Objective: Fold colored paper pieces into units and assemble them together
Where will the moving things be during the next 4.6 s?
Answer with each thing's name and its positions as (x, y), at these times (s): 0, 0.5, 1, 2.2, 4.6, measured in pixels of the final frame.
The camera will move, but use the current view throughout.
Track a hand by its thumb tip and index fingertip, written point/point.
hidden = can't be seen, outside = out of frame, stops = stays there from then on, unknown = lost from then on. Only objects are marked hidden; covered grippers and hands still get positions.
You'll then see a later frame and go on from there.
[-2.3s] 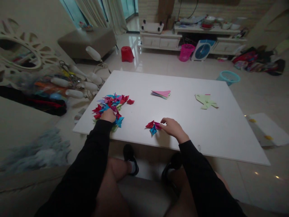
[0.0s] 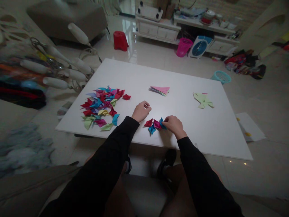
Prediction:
dark red folded paper unit: (112, 112) (117, 109) (122, 106) (162, 117) (163, 118)
left hand: (149, 109)/(149, 107) (131, 112)/(125, 110) (128, 109)/(123, 110) (157, 119)/(159, 120) unknown
right hand: (163, 123)/(164, 124) (159, 123)/(160, 125) (166, 120)/(166, 122) (161, 117)/(161, 118) (165, 116)/(165, 118)

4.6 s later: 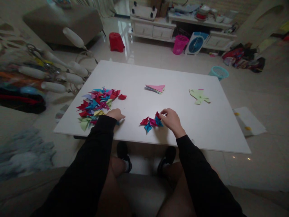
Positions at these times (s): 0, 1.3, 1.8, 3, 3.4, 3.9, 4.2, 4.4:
right hand: (160, 114)/(160, 115) (158, 115)/(158, 116) (160, 113)/(159, 116) (158, 115)/(157, 118) (158, 116)/(157, 117) (158, 119)/(152, 118) (160, 118)/(156, 118) (160, 116)/(157, 116)

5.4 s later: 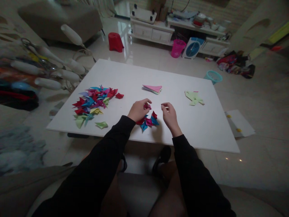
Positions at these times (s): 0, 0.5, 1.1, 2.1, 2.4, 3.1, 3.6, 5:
magenta folded paper unit: (147, 106) (152, 112) (153, 113) (151, 114) (150, 114) (151, 116) (152, 116) (149, 115)
gold folded paper unit: (95, 111) (95, 111) (95, 111) (95, 111) (95, 111) (95, 111) (95, 111) (111, 108)
left hand: (150, 110)/(152, 106) (150, 111)/(152, 110) (152, 109)/(154, 110) (151, 113)/(150, 115) (151, 114)/(151, 114) (150, 114)/(151, 116) (150, 113)/(152, 115) (118, 110)/(116, 112)
right hand: (162, 106)/(161, 107) (163, 108)/(163, 108) (170, 106)/(169, 107) (162, 109)/(161, 110) (159, 116)/(158, 114) (154, 123)/(154, 121) (153, 123)/(153, 122) (155, 116)/(155, 115)

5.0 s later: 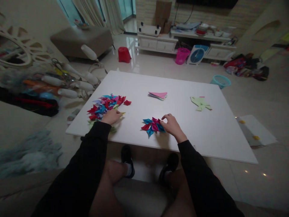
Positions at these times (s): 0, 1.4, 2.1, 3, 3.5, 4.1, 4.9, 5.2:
gold folded paper unit: (120, 114) (142, 123) stops
light green folded paper unit: (113, 130) (113, 130) (112, 129) (129, 125) (132, 124) (156, 121) (159, 119) (161, 112)
left hand: (126, 115)/(124, 117) (142, 120)/(141, 121) (115, 126)/(115, 122) (127, 124)/(130, 122) (130, 122)/(132, 123) (154, 121)/(156, 119) (155, 121)/(158, 119) (151, 108)/(153, 106)
right hand: (161, 121)/(161, 120) (160, 122)/(160, 122) (159, 123)/(159, 123) (159, 123)/(159, 123) (158, 122)/(158, 123) (159, 119)/(157, 119) (158, 122)/(157, 122) (163, 114)/(163, 116)

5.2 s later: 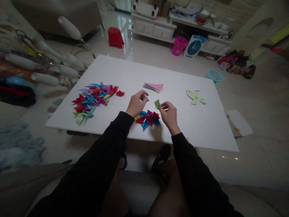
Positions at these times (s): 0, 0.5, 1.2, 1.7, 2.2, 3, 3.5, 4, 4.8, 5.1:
light green folded paper unit: (158, 104) (163, 116) hidden hidden hidden hidden hidden hidden hidden hidden
red folded paper unit: (120, 93) (120, 93) (120, 93) (120, 93) (120, 93) (120, 93) (120, 93) (119, 94) (137, 99) (147, 105)
left hand: (147, 100)/(150, 98) (142, 100)/(144, 97) (135, 101)/(136, 96) (115, 106)/(111, 102) (127, 105)/(123, 100) (127, 103)/(124, 96) (126, 103)/(123, 98) (126, 104)/(124, 96) (139, 105)/(141, 101) (145, 109)/(149, 107)
right hand: (160, 107)/(160, 109) (166, 117)/(166, 118) (158, 113)/(159, 110) (148, 118)/(146, 117) (147, 119)/(145, 120) (159, 113)/(160, 104) (156, 115)/(155, 108) (155, 115)/(154, 109) (156, 109)/(156, 103) (154, 110)/(153, 109)

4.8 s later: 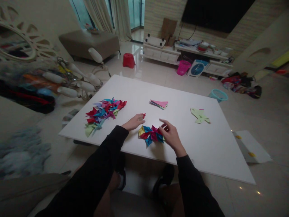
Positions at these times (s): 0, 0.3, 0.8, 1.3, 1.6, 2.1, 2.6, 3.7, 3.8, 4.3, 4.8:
red folded paper unit: (143, 115) (152, 122) (155, 128) (163, 124) (170, 128) (165, 131) (164, 131) (165, 131) (165, 131) hidden hidden
light green folded paper unit: (116, 112) (116, 112) (116, 112) (116, 112) (116, 112) (116, 112) (116, 112) (120, 110) (130, 113) (148, 122) (150, 125)
left hand: (145, 121)/(146, 117) (150, 127)/(154, 124) (149, 133)/(154, 130) (150, 120)/(151, 118) (144, 116)/(145, 115) (143, 117)/(144, 116) (140, 118)/(141, 117) (126, 114)/(125, 111) (131, 115)/(131, 112) (149, 125)/(151, 124) (151, 126)/(152, 121)
right hand: (160, 127)/(160, 121) (159, 127)/(157, 125) (157, 129)/(156, 128) (165, 126)/(164, 127) (172, 129)/(171, 130) (166, 131)/(166, 132) (166, 129)/(166, 130) (166, 129)/(166, 132) (166, 130)/(165, 132) stops

